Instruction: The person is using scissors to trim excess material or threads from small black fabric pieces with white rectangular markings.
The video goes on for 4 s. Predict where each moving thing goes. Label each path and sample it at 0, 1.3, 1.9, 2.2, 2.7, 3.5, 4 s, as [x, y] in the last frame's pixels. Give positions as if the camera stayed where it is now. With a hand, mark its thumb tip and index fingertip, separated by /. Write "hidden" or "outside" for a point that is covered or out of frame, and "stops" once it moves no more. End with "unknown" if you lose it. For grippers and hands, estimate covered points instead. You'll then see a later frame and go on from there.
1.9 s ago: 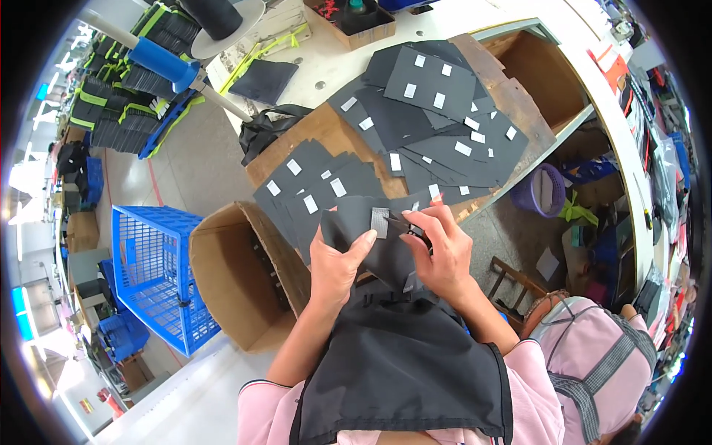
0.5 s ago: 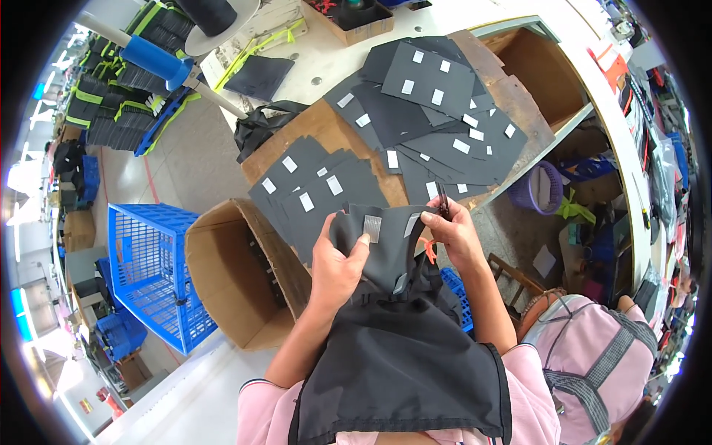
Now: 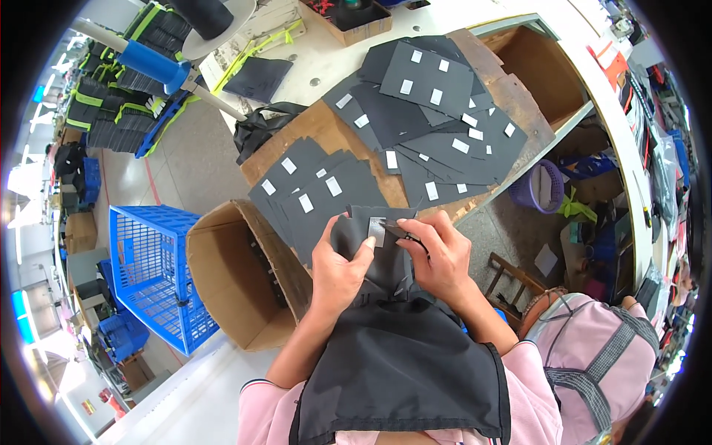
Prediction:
small thread scissors: [403, 234] [402, 234] [415, 239] [409, 239] [399, 223] [382, 236] [377, 238]
black fabric piece with white rectangles: [378, 245] [379, 258] [348, 225] [344, 223] [336, 206] [328, 203] [329, 205]
left hand: [370, 237]/[359, 219] [378, 238]/[371, 226] [314, 200]/[319, 192] [309, 201]/[311, 194] [360, 243]/[355, 237] [358, 234]/[363, 238] [358, 237]/[362, 239]
right hand: [403, 244]/[405, 223] [400, 238]/[397, 222] [400, 252]/[392, 248] [392, 253]/[389, 250] [385, 226]/[391, 233] [392, 243]/[388, 228] [386, 244]/[381, 230]

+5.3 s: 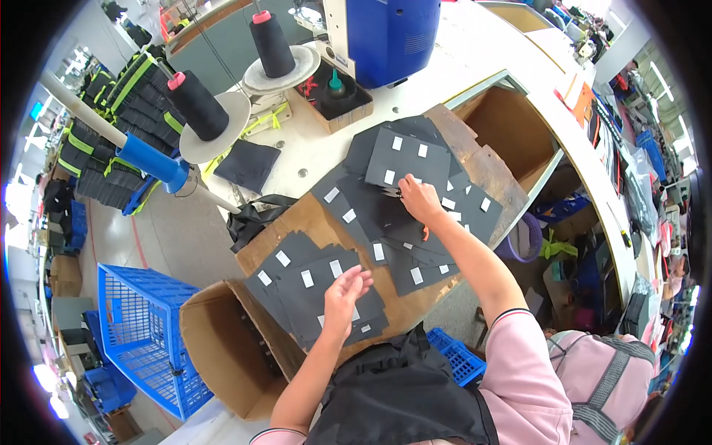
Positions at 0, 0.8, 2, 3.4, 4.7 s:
small thread scissors: [397, 192] [400, 317] [406, 326] [397, 320] [396, 313]
black fabric piece with white rectangles: [407, 162] [380, 287] [377, 311] [370, 302] [369, 325]
left hand: [360, 278]/[361, 269] [364, 307]/[366, 305] [372, 316]/[373, 309] [371, 312]/[375, 306] [338, 331]/[355, 316]
right hand: [404, 195]/[406, 188] [394, 327]/[399, 311] [402, 336]/[398, 324] [384, 326]/[391, 308] [372, 332]/[373, 314]

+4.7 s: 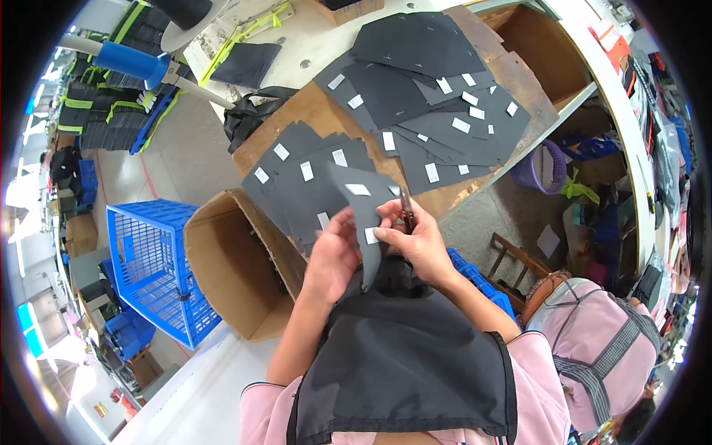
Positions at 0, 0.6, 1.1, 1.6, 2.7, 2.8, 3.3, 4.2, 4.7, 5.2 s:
small thread scissors: [407, 210] [395, 243] [391, 243] [396, 242] [396, 183] [391, 170] [389, 229] [408, 204] [397, 232] [395, 237]
black fabric piece with white rectangles: [370, 217] [371, 232] [371, 235] [374, 236] [384, 270] [360, 244] [345, 249] [360, 264] [356, 261] [353, 265]
left hand: [334, 225]/[358, 210] [359, 231]/[364, 221] [362, 239]/[362, 217] [363, 242]/[364, 220] [357, 279]/[369, 264] [324, 240]/[342, 215] [340, 209]/[349, 218] [368, 233]/[369, 225] [361, 227]/[363, 222] [359, 232]/[361, 228]
right hand: [377, 231]/[380, 209] [397, 253]/[402, 233] [395, 251]/[397, 236] [402, 249]/[401, 235] [384, 205]/[378, 209] [385, 181]/[393, 175] [389, 236]/[388, 219] [390, 220]/[398, 215] [398, 239]/[399, 219] [393, 244]/[396, 226]

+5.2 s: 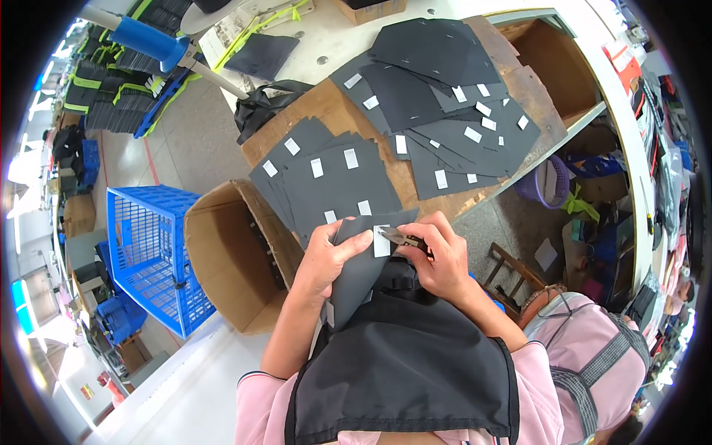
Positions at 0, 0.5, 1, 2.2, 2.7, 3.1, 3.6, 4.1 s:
small thread scissors: [405, 239] [410, 238] [466, 108] [465, 194] [453, 214] [427, 227] [423, 223] [438, 210]
black fabric piece with white rectangles: [362, 265] [361, 261] [330, 205] [317, 197] stops
black fabric piece with white rectangles: [429, 49] [429, 49] [429, 49] [402, 231] [400, 242] [383, 256] [381, 252] [387, 248]
left hand: [371, 232]/[371, 228] [371, 231]/[372, 222] [311, 204]/[274, 173] [400, 227]/[399, 213] [395, 203]/[397, 198] [389, 211]/[395, 212] [386, 206]/[393, 207] [394, 222]/[388, 209]
right hand: [403, 246]/[407, 229] [412, 242]/[416, 229] [461, 112]/[471, 103] [456, 197]/[456, 187] [438, 219]/[451, 194] [424, 234]/[429, 216] [422, 227]/[422, 209] [419, 230]/[420, 218]

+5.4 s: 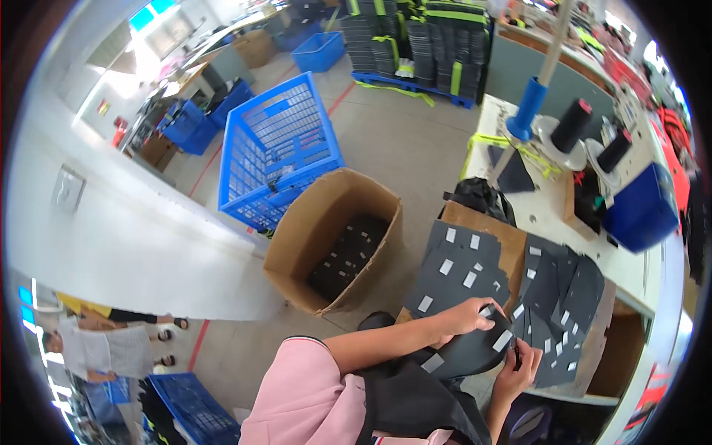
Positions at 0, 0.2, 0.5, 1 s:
small thread scissors: [517, 356] [516, 350] [514, 337] [442, 335]
black fabric piece with white rectangles: [473, 347] [474, 340] [466, 336] [400, 353]
left hand: [494, 327]/[503, 318] [494, 319]/[503, 309] [478, 313]/[487, 298] [395, 328]/[400, 309]
right hand: [514, 351]/[521, 342] [514, 348]/[520, 338] [512, 330]/[516, 323] [432, 327]/[431, 319]

